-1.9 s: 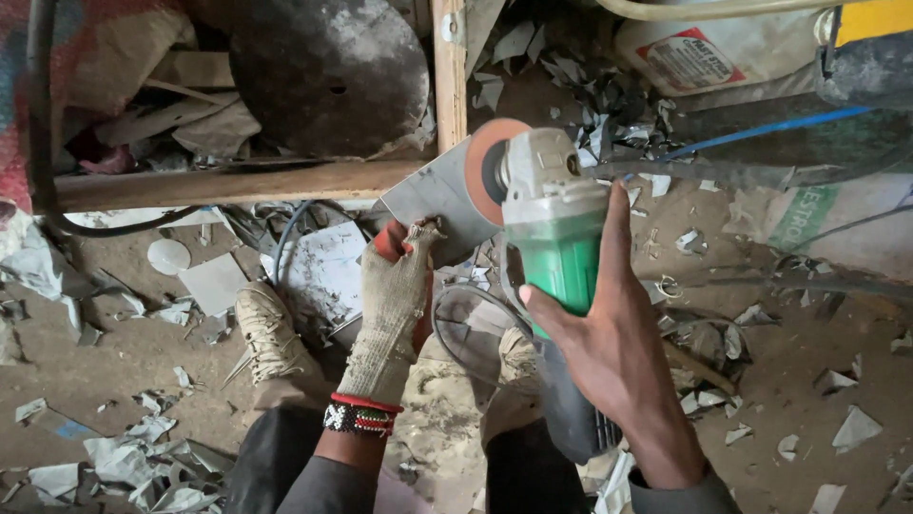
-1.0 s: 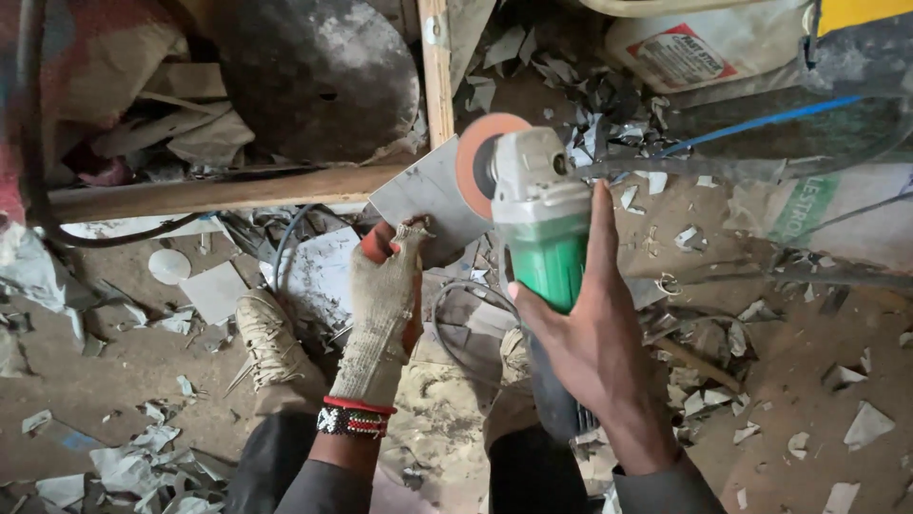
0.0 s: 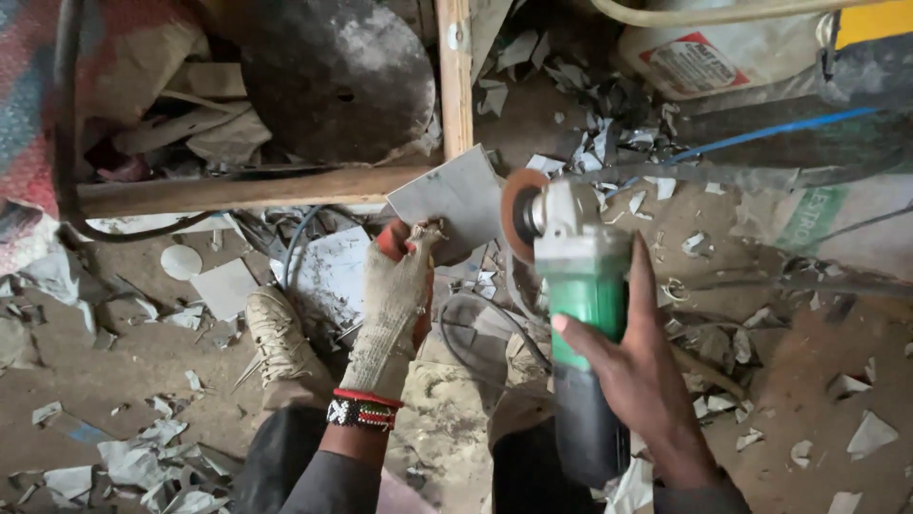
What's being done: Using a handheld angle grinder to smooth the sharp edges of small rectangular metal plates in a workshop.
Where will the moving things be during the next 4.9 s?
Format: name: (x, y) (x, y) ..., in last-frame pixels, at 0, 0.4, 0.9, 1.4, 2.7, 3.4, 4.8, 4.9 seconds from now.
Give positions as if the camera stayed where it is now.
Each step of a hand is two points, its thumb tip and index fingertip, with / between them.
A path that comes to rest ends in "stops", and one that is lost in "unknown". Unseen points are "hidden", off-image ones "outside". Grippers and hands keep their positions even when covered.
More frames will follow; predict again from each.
green angle grinder: (585, 307) (562, 268) (586, 351) (611, 339) (558, 269) (603, 340) (616, 344) (617, 341)
square gray metal plate: (448, 203) (447, 213) (440, 179) (453, 188) (438, 190) stops
left hand: (431, 237)/(424, 248) (423, 242)/(428, 237) (437, 225)/(410, 235) (444, 231)/(442, 237) (442, 230)/(436, 256) (441, 229)/(424, 254) (447, 243)/(433, 233) (452, 244)/(434, 227)
right hand: (564, 316)/(640, 233) (540, 278)/(617, 180) (570, 358)/(636, 288) (596, 344)/(660, 281) (521, 284)/(622, 184) (579, 348)/(658, 266) (596, 344)/(672, 275) (597, 342)/(672, 273)

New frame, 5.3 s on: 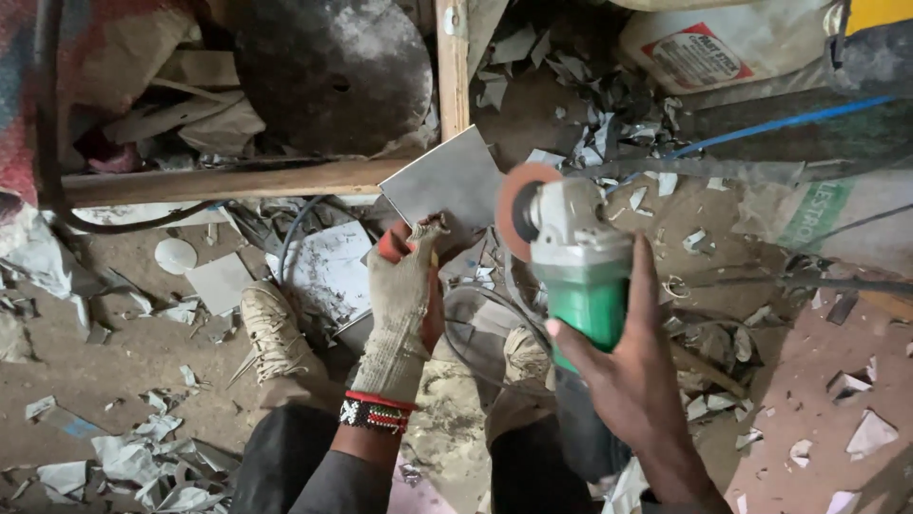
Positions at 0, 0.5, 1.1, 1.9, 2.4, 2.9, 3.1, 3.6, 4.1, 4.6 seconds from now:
green angle grinder: (585, 307) (578, 307) (608, 366) (616, 354) (620, 367) (605, 348) (597, 352) (633, 373) (660, 331) (548, 280)
square gray metal plate: (444, 187) (440, 189) (408, 311) (364, 332) (358, 347) (356, 334) (356, 334) hidden hidden hidden
square gray metal plate: hidden hidden hidden hidden hidden (402, 344) (400, 348) (394, 327) (436, 196) (445, 203)
left hand: (439, 228)/(404, 260) (435, 236)/(439, 218) (411, 328)/(408, 327) (378, 349)/(344, 355) (381, 361)/(384, 360) (377, 365)/(373, 370) (377, 362)/(373, 369) (388, 348)/(363, 350) (439, 243)/(402, 231) (409, 245)/(407, 234)
right hand: (557, 322)/(645, 233) (545, 322)/(638, 226) (590, 377)/(661, 317) (601, 361)/(647, 307) (605, 372)/(663, 312) (590, 354)/(620, 307) (580, 362)/(593, 336) (615, 384)/(689, 312) (633, 349)/(729, 247) (514, 298)/(611, 189)

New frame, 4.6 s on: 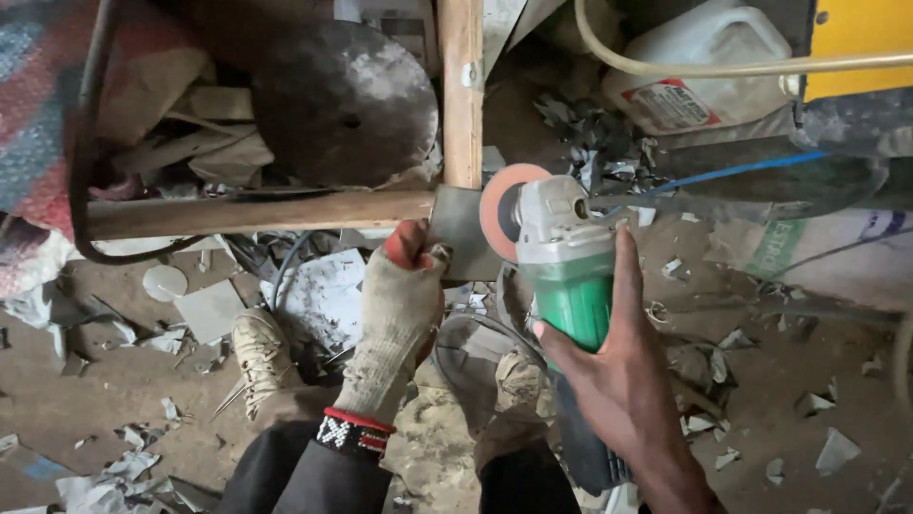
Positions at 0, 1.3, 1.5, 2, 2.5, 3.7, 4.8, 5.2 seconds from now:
green angle grinder: (573, 307) (623, 298) (578, 279) (588, 297) (625, 325) (615, 384) (619, 308) (591, 298)
square gray metal plate: (466, 233) (473, 233) (469, 233) (465, 232) (467, 232) (485, 255) (497, 219) (484, 216)
left hand: (430, 271)/(431, 261) (427, 267)/(432, 251) (427, 261)/(423, 250) (430, 260)/(439, 228) (447, 254)/(432, 259) (442, 222)/(470, 230) (480, 213)/(487, 198) (471, 219)/(495, 207)
right hand: (542, 323)/(629, 224) (591, 309)/(681, 222) (543, 306)/(642, 199) (554, 327)/(650, 222) (598, 331)/(685, 262) (593, 392)/(668, 319) (592, 319)/(674, 238) (565, 306)/(656, 229)

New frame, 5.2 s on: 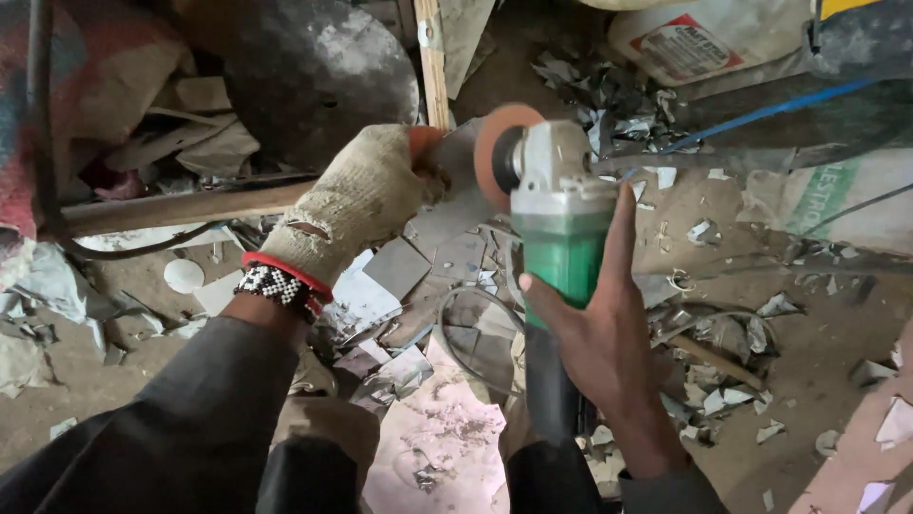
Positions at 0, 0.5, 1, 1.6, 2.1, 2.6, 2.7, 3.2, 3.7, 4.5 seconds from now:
green angle grinder: (561, 264) (593, 326) (541, 252) (586, 363) (588, 329) (570, 300) (557, 283) (563, 294) (603, 322) (594, 320)
square gray metal plate: (449, 183) (453, 180) (446, 192) (442, 163) (434, 158) (441, 190) (443, 189) (437, 190) (440, 185) (446, 190)
left hand: (434, 188)/(462, 173) (427, 180)/(454, 176) (428, 183)/(450, 183) (439, 126)/(429, 109) (454, 216)/(448, 205) (431, 215)/(428, 215) (432, 208)/(428, 217) (432, 211)/(426, 214) (430, 203)/(407, 224) (431, 205)/(421, 208)
right hand: (530, 275)/(635, 181) (561, 330)/(655, 258) (506, 269)/(604, 167) (557, 372)/(633, 298) (565, 337)/(655, 266) (542, 309)/(641, 221) (529, 291)/(629, 200) (532, 303)/(628, 215) (569, 328)/(678, 255) (568, 323)/(652, 247)

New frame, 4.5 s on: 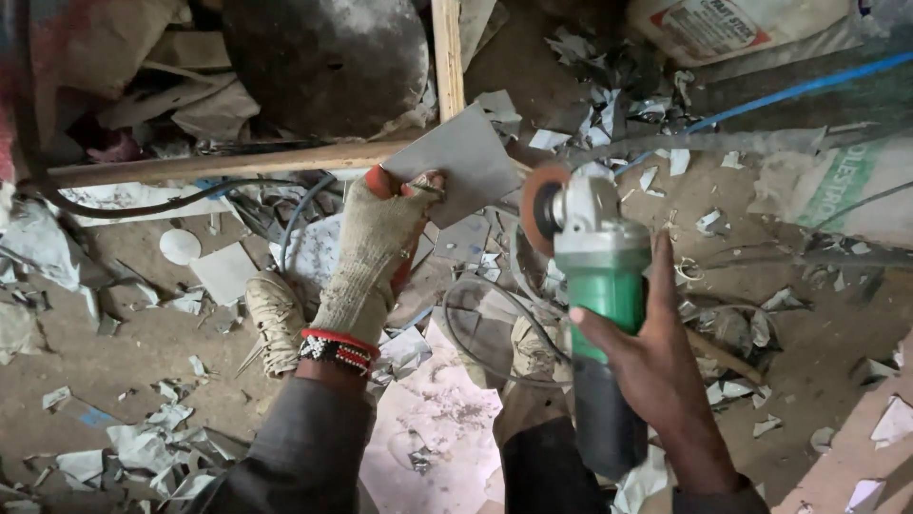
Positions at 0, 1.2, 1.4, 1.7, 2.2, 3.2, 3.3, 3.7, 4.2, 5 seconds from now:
green angle grinder: (605, 303) (592, 354) (600, 340) (613, 317) (620, 319) (631, 303) (635, 305) (630, 301) (666, 334) (532, 236)
square gray metal plate: (452, 167) (382, 307) (375, 267) (358, 218) stops
square metal plate with blue marks: (462, 238) (462, 238) (462, 238) (462, 238) (462, 238) (465, 237) (453, 239) (429, 237) (445, 261) (437, 191)
left hand: (438, 178)/(427, 181) (374, 320)/(380, 319) (367, 287)/(368, 286) (366, 268)/(374, 268) (475, 252)/(434, 225) (466, 237)/(445, 219) (449, 238)/(435, 208) (421, 237)/(414, 231) (425, 288)/(407, 265) (420, 203)/(409, 181)
right hand: (579, 304)/(669, 229) (577, 356)/(637, 301) (586, 342)/(641, 282) (598, 321)/(647, 262) (606, 322)/(642, 275) (613, 305)/(648, 258) (616, 309)/(649, 263) (616, 305)/(650, 261) (644, 340)/(717, 246) (497, 263)/(600, 134)

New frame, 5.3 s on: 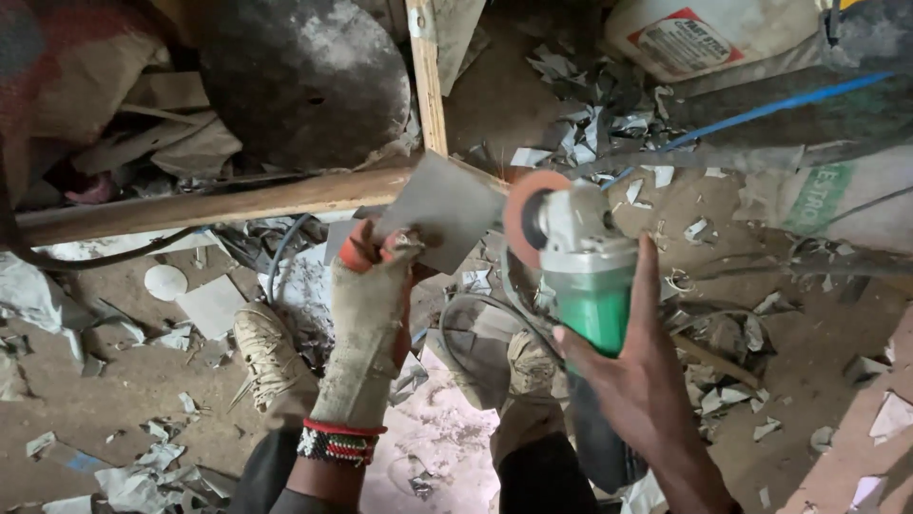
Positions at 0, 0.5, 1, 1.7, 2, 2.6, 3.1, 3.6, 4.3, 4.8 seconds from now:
green angle grinder: (592, 311) (609, 331) (611, 311) (537, 258) (539, 274) (573, 374) (549, 285) (568, 359) (549, 267) (571, 289)
square metal plate with blue marks: (439, 213) (407, 172) (395, 183) (404, 181) (403, 180) (403, 186) (403, 187) (444, 205) (423, 192) (422, 197)
left hand: (410, 238)/(391, 211) (433, 193)/(405, 141) (364, 251)/(338, 242) (400, 225)/(386, 252) (400, 222)/(369, 260) (395, 222)/(385, 252) (391, 223)/(361, 260) (419, 244)/(406, 230) (401, 234)/(404, 227) (393, 245)/(399, 221)
right hand: (553, 332)/(647, 231) (582, 333)/(661, 241) (582, 311)/(680, 214) (498, 274)/(598, 156) (499, 297)/(598, 174) (530, 384)/(613, 283) (523, 297)/(607, 191) (546, 372)/(616, 286) (505, 306)/(618, 176) (529, 319)/(638, 188)

